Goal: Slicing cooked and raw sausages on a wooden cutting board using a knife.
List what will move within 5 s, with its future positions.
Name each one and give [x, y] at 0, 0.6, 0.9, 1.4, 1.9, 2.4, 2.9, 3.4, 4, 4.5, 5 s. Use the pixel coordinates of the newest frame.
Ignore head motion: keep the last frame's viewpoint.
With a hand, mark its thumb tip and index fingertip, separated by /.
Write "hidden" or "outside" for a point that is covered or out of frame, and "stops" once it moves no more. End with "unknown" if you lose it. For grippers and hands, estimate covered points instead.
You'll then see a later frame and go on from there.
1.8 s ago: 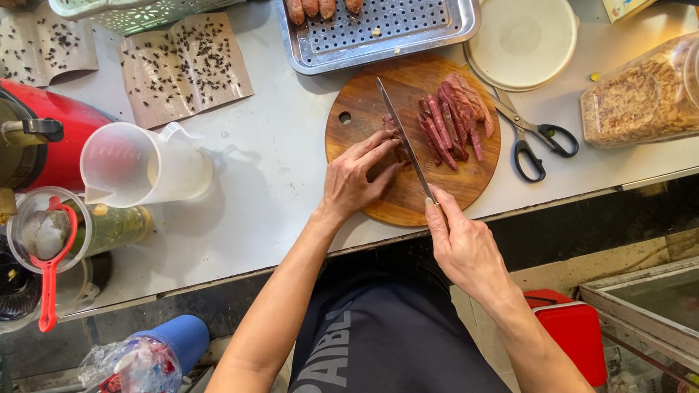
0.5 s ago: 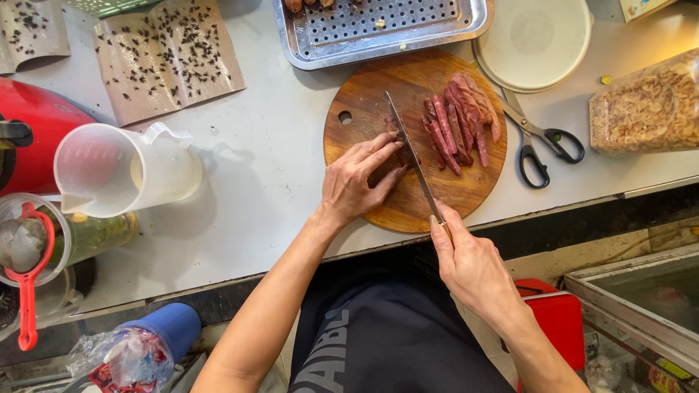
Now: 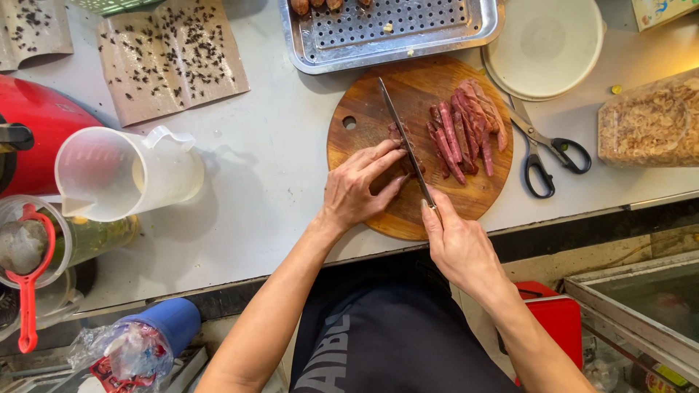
wooden-handled kitchen knife: [410, 151] [432, 200] [422, 192] [404, 174] [403, 173] [409, 177] [421, 175] [403, 176] [410, 184] [401, 171] [408, 172]
dark red cooked sausage piece: [403, 145] [404, 157] [389, 154] [389, 154] [388, 153] [388, 153] [388, 154] [387, 159] [391, 160] [384, 159] [395, 178]
left hand: [400, 178]/[400, 147] [401, 184]/[400, 157] [393, 178]/[392, 157] [392, 176]/[389, 149] [392, 175]/[389, 149] [391, 173]/[387, 148] [391, 174]/[386, 148] [389, 177]/[387, 148] [387, 174]/[386, 148] [390, 179]/[381, 148] [429, 135]/[415, 117]
right hand: [426, 208]/[430, 184] [451, 259]/[451, 235] [441, 253]/[437, 230] [422, 231]/[426, 202] [420, 230]/[425, 201] [425, 234]/[429, 209] [434, 233]/[438, 209] [420, 235]/[424, 207] [423, 244]/[430, 221] [419, 228]/[423, 200] [411, 242]/[417, 213]

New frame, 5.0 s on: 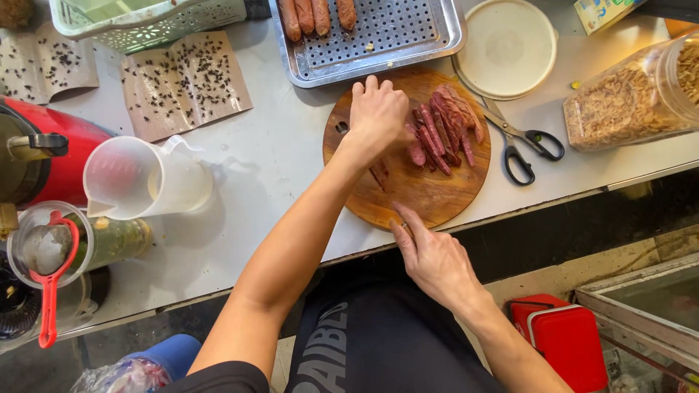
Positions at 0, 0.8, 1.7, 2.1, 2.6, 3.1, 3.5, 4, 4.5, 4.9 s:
wooden-handled kitchen knife: [390, 167] [400, 167] [397, 171] [402, 181] [393, 158] [395, 170] [398, 175] [390, 154] [426, 155] [389, 187]
dark red cooked sausage piece: [378, 171] [386, 157] [384, 161] [385, 158] [384, 158] [384, 160] [386, 160] [385, 157] [393, 154] hidden
left hand: [406, 136]/[392, 121] [390, 187]/[388, 167] [382, 184]/[379, 150] [384, 181]/[380, 148] [386, 179]/[381, 149] [386, 180]/[378, 148] [385, 179]/[378, 148] [388, 180]/[378, 147] [399, 169]/[389, 137] [344, 126]/[335, 106]
right hand: [398, 227]/[402, 203] [416, 214]/[420, 197] [412, 220]/[416, 201] [416, 231]/[420, 211] [411, 207]/[414, 191] [411, 220]/[416, 199] [413, 225]/[417, 204] [405, 205]/[407, 186] [434, 210]/[443, 187] [412, 229]/[413, 210]

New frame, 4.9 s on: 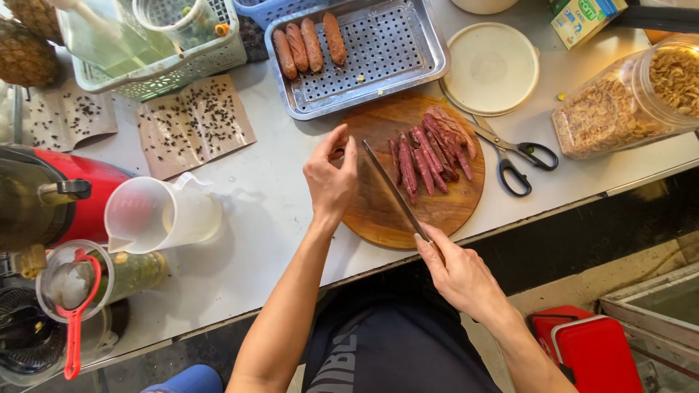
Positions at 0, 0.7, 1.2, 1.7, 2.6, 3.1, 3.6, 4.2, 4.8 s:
wooden-handled kitchen knife: [399, 198] [407, 197] [483, 152] [493, 153] [530, 194] [492, 204] [432, 98] [463, 108] [452, 100]
pile of cooked sausage strips: [433, 152] [433, 152] [440, 156] [458, 149] [455, 161] [470, 168] [426, 48] [397, 33] [395, 44]
left hand: [353, 141]/[345, 123] [339, 48]/[328, 39] [435, 120]/[425, 94] [434, 136]/[416, 113] [464, 175]/[431, 131] [476, 195]/[472, 127] [419, 84]/[433, 19] [407, 43]/outside [383, 28]/[393, 15]
right hand: [422, 239]/[424, 221] [425, 239]/[427, 220] [497, 203]/[503, 181] [518, 201]/[514, 181] [577, 200]/[568, 217] [524, 205]/[506, 220] [454, 105]/[440, 115] [499, 141]/[477, 153] [478, 141]/[461, 150]

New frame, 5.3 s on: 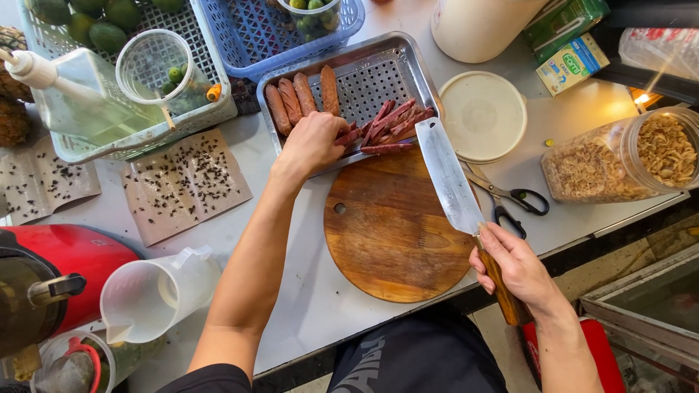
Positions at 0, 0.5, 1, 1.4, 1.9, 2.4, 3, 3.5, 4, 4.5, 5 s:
wooden-handled kitchen knife: [452, 186] [458, 189] [463, 192] [472, 200] [465, 203] [443, 214] [375, 258] [437, 251] stops
pile of cooked sausage strips: [388, 127] [395, 129] [404, 128] [402, 123] [404, 120] [371, 144] stops
left hand: [346, 143]/[351, 134] [367, 157]/[375, 146] [388, 135]/[384, 118] [378, 131]/[385, 120] [412, 135]/[412, 124] [370, 133]/[367, 119] outside outside outside outside outside
right hand: [482, 233]/[464, 236] [485, 238]/[466, 240] [485, 243]/[467, 245] [490, 249]/[472, 252] [483, 253]/[466, 254] [471, 264]/[465, 234] [433, 278]/[415, 261] outside outside outside unknown

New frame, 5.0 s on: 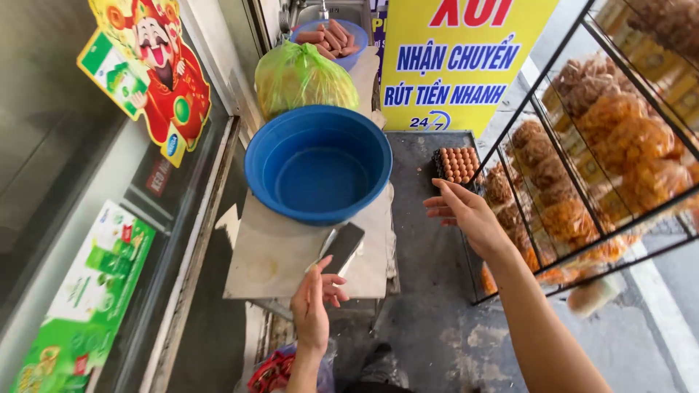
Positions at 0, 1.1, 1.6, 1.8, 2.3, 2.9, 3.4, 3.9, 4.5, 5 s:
blue colander of raw sausages: [329, 43] [342, 94] [228, 82] [223, 196] outside outside hidden hidden hidden hidden
left hand: [312, 276]/[329, 262] outside [254, 359]/[244, 353] [256, 311]/[241, 307] outside outside outside unknown
right hand: [443, 190]/[433, 179] [358, 115]/[353, 118] [222, 77]/[202, 77] unknown

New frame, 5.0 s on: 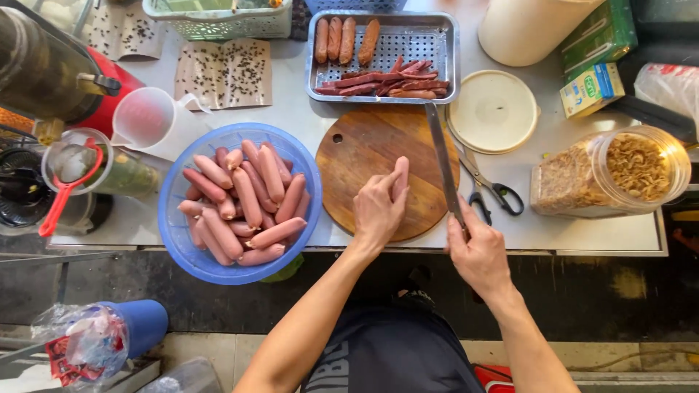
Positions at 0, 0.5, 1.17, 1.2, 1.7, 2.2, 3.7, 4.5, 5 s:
wooden-handled kitchen knife: [446, 172] [408, 180] [404, 171] [405, 171] [419, 177] [412, 178] [441, 172] [423, 171] [402, 177]
pink raw sausage: [400, 178] [397, 175] [401, 169] [402, 170] [399, 171] [391, 172] [398, 164] [403, 134] [403, 134]
pink raw sausage: [271, 172] [271, 172] [271, 172] [271, 172] [271, 172] [271, 172] [271, 172] [250, 162] [382, 175]
left hand: [410, 183]/[401, 172] [400, 188]/[400, 176] [401, 201]/[403, 187] [401, 201]/[403, 187] [409, 197]/[404, 186] [397, 183]/[389, 173] [410, 172]/[395, 159] [268, 160]/[253, 152] [388, 181]/[384, 169]
right hand: [451, 217]/[457, 191] [422, 214]/[422, 194] [421, 206]/[419, 185] [421, 208]/[419, 186] [430, 212]/[429, 191] [427, 212]/[427, 193] [447, 208]/[448, 190] [430, 204]/[432, 189] [415, 210]/[414, 190]

